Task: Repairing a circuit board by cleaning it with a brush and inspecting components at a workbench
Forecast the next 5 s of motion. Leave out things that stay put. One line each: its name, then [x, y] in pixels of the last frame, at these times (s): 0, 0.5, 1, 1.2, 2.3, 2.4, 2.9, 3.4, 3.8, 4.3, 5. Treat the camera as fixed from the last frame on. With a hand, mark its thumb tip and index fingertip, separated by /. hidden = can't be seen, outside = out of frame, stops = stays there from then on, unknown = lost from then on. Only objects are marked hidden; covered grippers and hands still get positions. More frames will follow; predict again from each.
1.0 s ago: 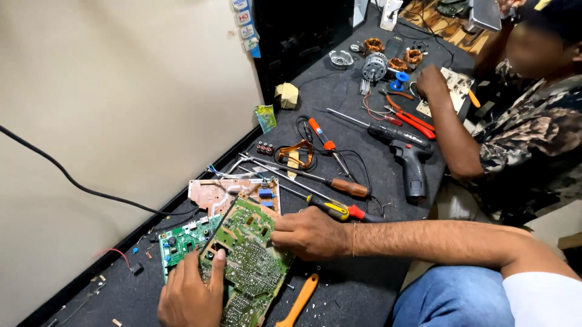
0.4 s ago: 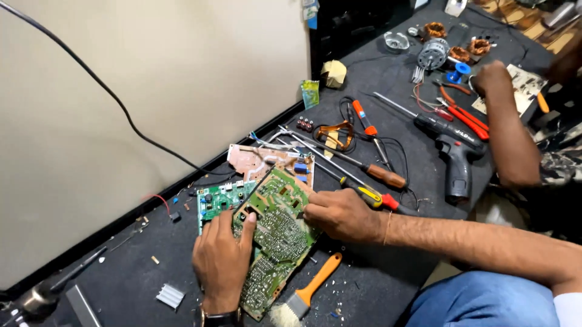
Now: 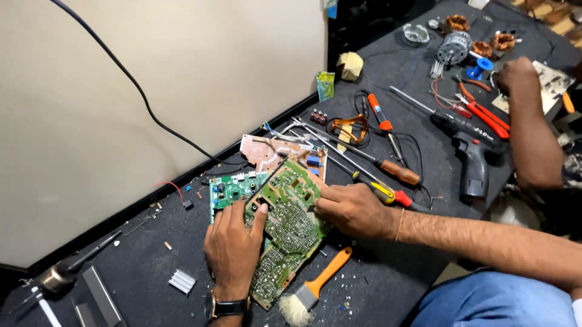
right hand: [321, 209]/[327, 213] [321, 209]/[327, 212] [318, 213]/[327, 217] [318, 204]/[324, 205] [322, 206]/[322, 208] [315, 204]/[318, 205] [313, 204]/[316, 205] [314, 206]/[321, 207] [314, 202]/[321, 206] [314, 206]/[318, 206] [315, 205]/[323, 207]

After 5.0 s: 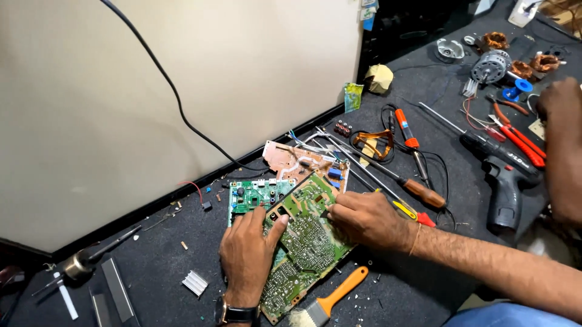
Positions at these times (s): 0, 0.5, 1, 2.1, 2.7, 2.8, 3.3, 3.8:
large green circuit board: [304, 243] [304, 243] [303, 237] [301, 226] [301, 227] [303, 227] [302, 241] [302, 240]
left hand: [285, 221]/[264, 211] [287, 220]/[266, 217] [281, 221]/[260, 218] [275, 215]/[256, 225] [275, 215]/[257, 227] [277, 217]/[261, 217] [284, 219]/[264, 211] [285, 218]/[265, 216]

